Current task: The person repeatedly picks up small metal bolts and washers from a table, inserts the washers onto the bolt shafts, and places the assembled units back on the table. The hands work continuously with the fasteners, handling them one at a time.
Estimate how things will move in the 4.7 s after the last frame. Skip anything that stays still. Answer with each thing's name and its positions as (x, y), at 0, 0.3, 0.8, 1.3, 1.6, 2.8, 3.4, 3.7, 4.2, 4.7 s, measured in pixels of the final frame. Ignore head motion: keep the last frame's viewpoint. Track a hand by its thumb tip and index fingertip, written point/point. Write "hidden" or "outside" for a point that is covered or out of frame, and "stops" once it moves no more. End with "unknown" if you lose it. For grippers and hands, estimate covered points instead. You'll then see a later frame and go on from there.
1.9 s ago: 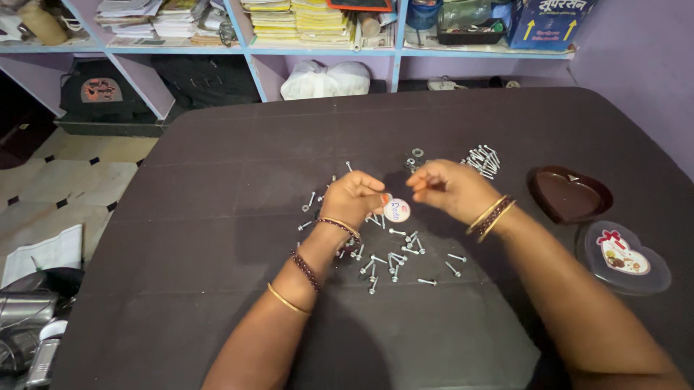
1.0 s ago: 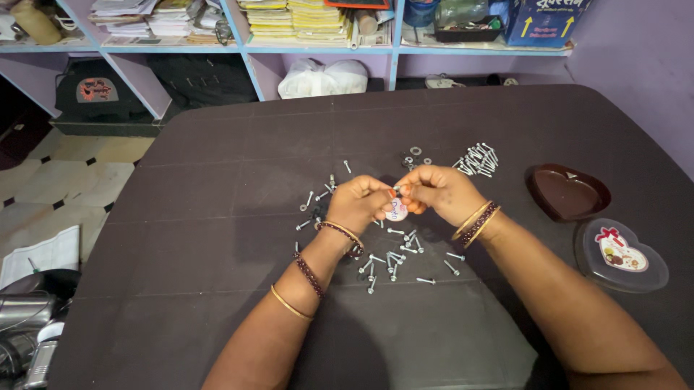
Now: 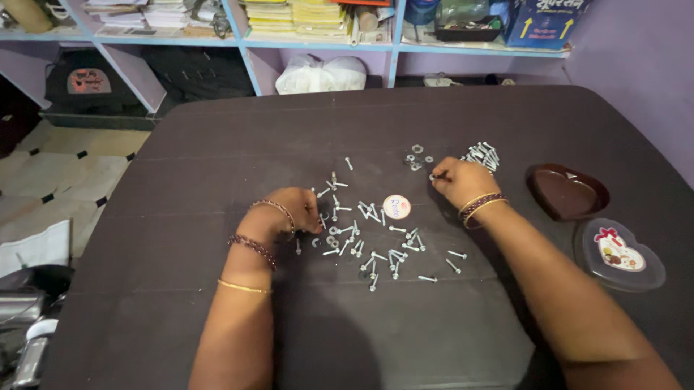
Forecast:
left hand: (317, 232)/(307, 219) (329, 229)/(321, 217) (327, 225)/(330, 214) (331, 186)/(330, 188) (312, 192)/(313, 193) (400, 192)/(401, 188) (397, 194)/(387, 173) (392, 190)/(381, 169) (387, 185)/(376, 167) (323, 165)/(323, 160)
right hand: (436, 184)/(439, 175) (433, 175)/(439, 166) (438, 176)/(429, 168) (379, 226)/(363, 211) (385, 221)/(370, 207) (415, 194)/(405, 181) (415, 194)/(402, 179) (418, 192)/(405, 183) (415, 190)/(407, 176) (437, 149)/(428, 142)

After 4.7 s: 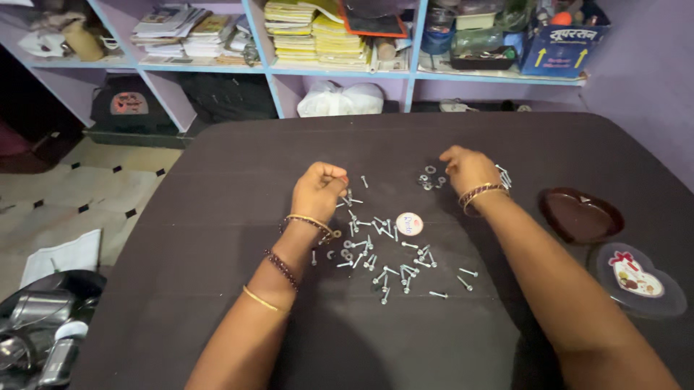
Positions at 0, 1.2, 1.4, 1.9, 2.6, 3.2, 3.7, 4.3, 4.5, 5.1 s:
flat silver washer: (320, 217) (320, 217) (318, 216) (341, 217) (376, 220) (388, 226) (456, 181) (443, 185) (438, 189) hidden
left hand: (343, 178)/(342, 173) (301, 211)/(308, 205) (318, 218)/(314, 212) (318, 218)/(315, 220) (369, 223)/(363, 207) (372, 232)/(375, 213) (319, 200)/(324, 198) (320, 207)/(323, 203) (314, 206)/(318, 201) (344, 232)/(341, 225)
right hand: (453, 168)/(444, 160) (434, 200)/(440, 206) (427, 206)/(425, 211) (418, 214)/(414, 217) (393, 226)/(383, 213) (396, 230)/(395, 222) (457, 181)/(457, 176) (450, 188)/(445, 184) (453, 191)/(448, 185) (450, 197)/(438, 184)

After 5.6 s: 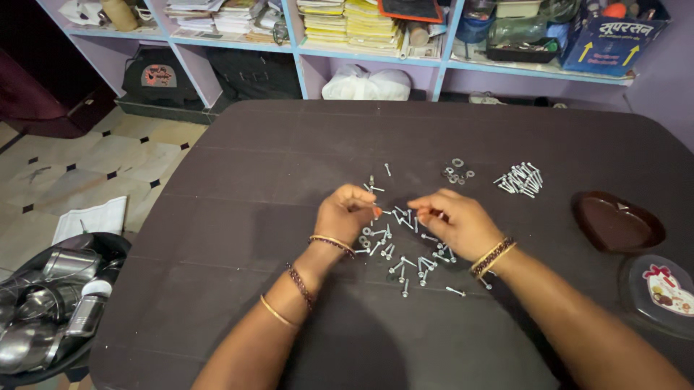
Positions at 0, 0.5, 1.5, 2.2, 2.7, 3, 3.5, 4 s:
black washer: hidden (409, 215) (403, 217) (481, 181) (471, 180) (462, 179) hidden hidden
left hand: (378, 210)/(374, 199) (397, 217)/(398, 200) (396, 216)/(396, 221) (355, 198)/(355, 185) (344, 190)/(346, 182) (342, 198)/(342, 201) (356, 211)/(347, 213) (396, 218)/(391, 205)
right hand: (421, 217)/(413, 206) (415, 221)/(408, 207) (416, 217)/(403, 209) (488, 189)/(487, 180) (483, 183)/(477, 176) (479, 192)/(466, 180) (454, 196)/(446, 188) (412, 226)/(405, 210)

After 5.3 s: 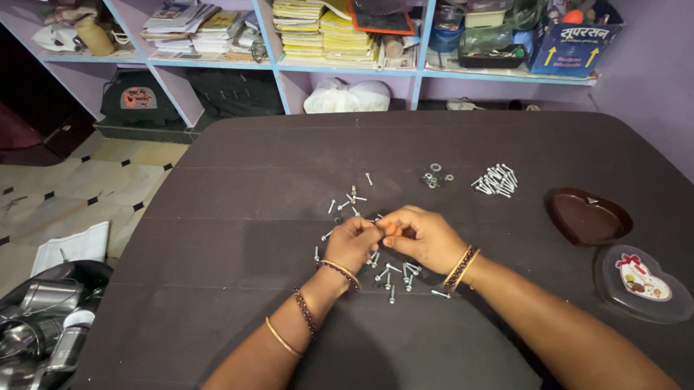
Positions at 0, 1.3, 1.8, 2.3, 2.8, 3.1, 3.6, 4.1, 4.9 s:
black washer: (381, 226) (439, 170) hidden hidden hidden hidden hidden hidden hidden
dark grey washer: hidden hidden hidden hidden hidden hidden hidden (380, 224) (398, 224)
left hand: (378, 231)/(377, 234) (322, 192)/(324, 207) (318, 199)/(319, 195) (327, 217)/(329, 212) (337, 220)/(333, 211) (337, 223)/(331, 220) (337, 224)/(328, 226) (377, 233)/(370, 226) (385, 233)/(389, 222)
right hand: (388, 239)/(382, 224) (440, 167)/(451, 162) (462, 170)/(464, 173) (424, 223)/(421, 225) (417, 227)/(415, 229) (412, 230)/(410, 233) (410, 233)/(409, 234) (395, 247)/(389, 224) (410, 222)/(403, 226)

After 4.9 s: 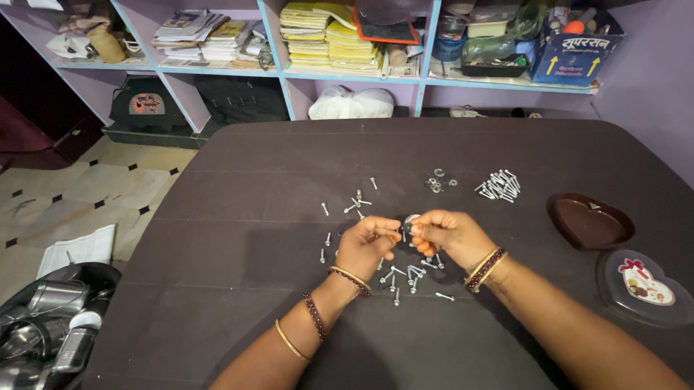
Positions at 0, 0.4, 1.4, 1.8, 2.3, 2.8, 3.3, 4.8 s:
dark grey washer: (406, 229) (406, 231) (460, 193) hidden hidden hidden hidden hidden
left hand: (393, 238)/(397, 226) (396, 233)/(398, 236) (357, 217)/(363, 206) (325, 202)/(329, 197) (325, 210)/(335, 208) (345, 232)/(340, 227) (359, 230)/(354, 222) (389, 236)/(393, 225)
right hand: (418, 227)/(411, 230) (421, 226)/(411, 226) (466, 195)/(461, 193) (477, 178)/(469, 175) (482, 193)/(466, 186) (471, 195)/(456, 182) (421, 219)/(411, 204) (408, 229)/(413, 223)

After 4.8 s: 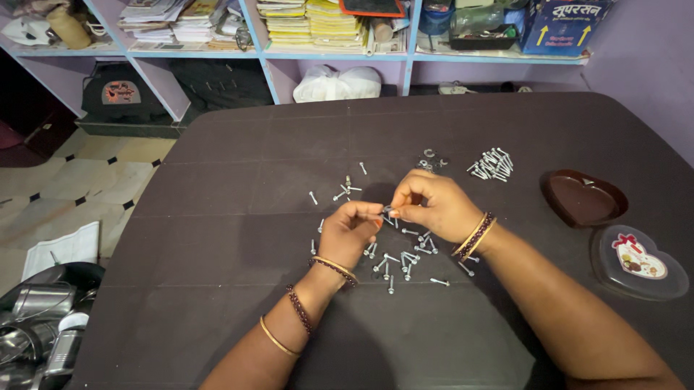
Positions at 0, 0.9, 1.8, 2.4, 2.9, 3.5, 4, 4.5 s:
dark grey washer: (387, 210) (447, 166) (444, 165) hidden hidden hidden hidden hidden
left hand: (376, 222)/(380, 211) (336, 193)/(340, 207) (335, 216)/(342, 211) (350, 222)/(347, 216) (353, 215)/(348, 216) (337, 212)/(335, 209) (354, 221)/(344, 216) (354, 215)/(346, 208)
right hand: (395, 214)/(400, 208) (453, 173)/(453, 166) (466, 179)/(450, 168) (438, 186)/(425, 175) (410, 210)/(398, 199) (409, 210)/(398, 198) (399, 215)/(390, 206) (387, 225)/(375, 206)

